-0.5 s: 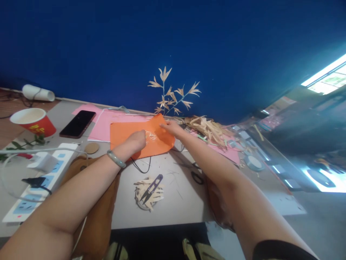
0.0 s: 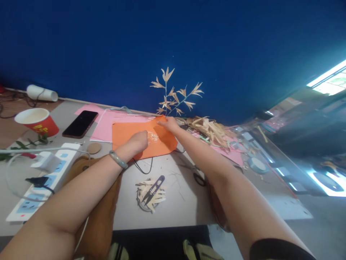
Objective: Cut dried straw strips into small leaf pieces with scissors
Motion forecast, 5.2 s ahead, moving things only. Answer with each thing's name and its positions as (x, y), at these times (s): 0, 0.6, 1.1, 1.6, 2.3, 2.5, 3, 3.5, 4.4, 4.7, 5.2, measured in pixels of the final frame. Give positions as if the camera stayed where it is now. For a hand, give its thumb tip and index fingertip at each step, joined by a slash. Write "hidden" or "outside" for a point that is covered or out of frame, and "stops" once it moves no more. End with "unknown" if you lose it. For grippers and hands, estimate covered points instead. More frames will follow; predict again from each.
right hand: (158, 123)/(160, 125) (164, 123)/(164, 125) (165, 119)/(165, 124) (166, 126)/(166, 122) (162, 122)/(164, 122) (163, 120)/(163, 122) (167, 117)/(168, 122) (170, 116)/(168, 119) (164, 136)/(170, 140) (166, 136)/(172, 135) (163, 137)/(163, 136)

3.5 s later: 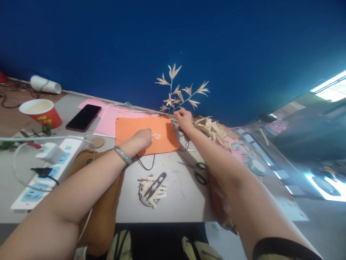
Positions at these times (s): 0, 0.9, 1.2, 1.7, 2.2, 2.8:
orange paper sheet: (148, 133) (148, 133) (148, 133) (150, 132) (155, 133) (176, 129)
short straw strip: hidden hidden hidden hidden (146, 121) (139, 109)
left hand: (148, 139)/(149, 136) (148, 140)/(149, 136) (150, 139)/(150, 136) (148, 134)/(149, 134) (145, 123)/(148, 124) (137, 111)/(139, 113)
right hand: (174, 114)/(172, 117) (167, 134)/(173, 138) (169, 133)/(174, 133) (166, 134)/(166, 133) (171, 137)/(171, 134) (196, 140)/(194, 136)

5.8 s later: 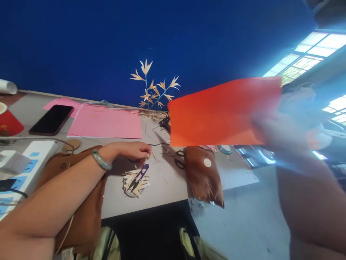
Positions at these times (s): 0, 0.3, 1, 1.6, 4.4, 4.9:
short straw strip: hidden (147, 163) (138, 130) (136, 136) (130, 122) (137, 127)
left hand: (149, 157)/(145, 159) (149, 163)/(146, 165) (135, 131)/(135, 134) (138, 138)/(133, 138) (130, 123)/(130, 124) (135, 132)/(135, 133)

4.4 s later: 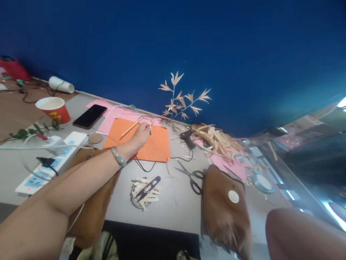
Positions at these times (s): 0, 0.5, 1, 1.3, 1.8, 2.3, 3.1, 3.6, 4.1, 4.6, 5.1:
black hot glue gun: (187, 138) (187, 138) (187, 138) (187, 136) (189, 136) (162, 164) (158, 165) stops
short straw strip: (150, 129) (155, 135) (156, 142) (155, 143) (155, 138) stops
left hand: (150, 130)/(150, 132) (153, 140)/(153, 141) (155, 143)/(153, 146) (155, 144)/(153, 147) (154, 140)/(153, 143) stops

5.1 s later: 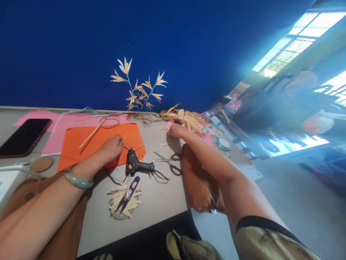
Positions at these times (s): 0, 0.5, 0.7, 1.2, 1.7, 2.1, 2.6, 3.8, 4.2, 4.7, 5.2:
right hand: (169, 135)/(171, 133) (171, 135)/(172, 136) (173, 137)/(171, 139) (159, 177)/(157, 179) (169, 142)/(167, 143) (164, 141)/(164, 143) (163, 139)/(164, 141) (179, 158)/(175, 157) (175, 159)/(173, 160) (172, 155)/(173, 157) (171, 156)/(173, 158)

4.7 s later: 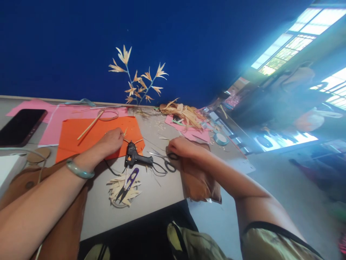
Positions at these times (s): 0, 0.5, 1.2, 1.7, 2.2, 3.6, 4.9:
right hand: (171, 148)/(171, 150) (170, 149)/(171, 151) (169, 134)/(169, 135) (162, 133)/(161, 134) (162, 132)/(161, 133) (152, 120)/(151, 121) (157, 140)/(155, 142)

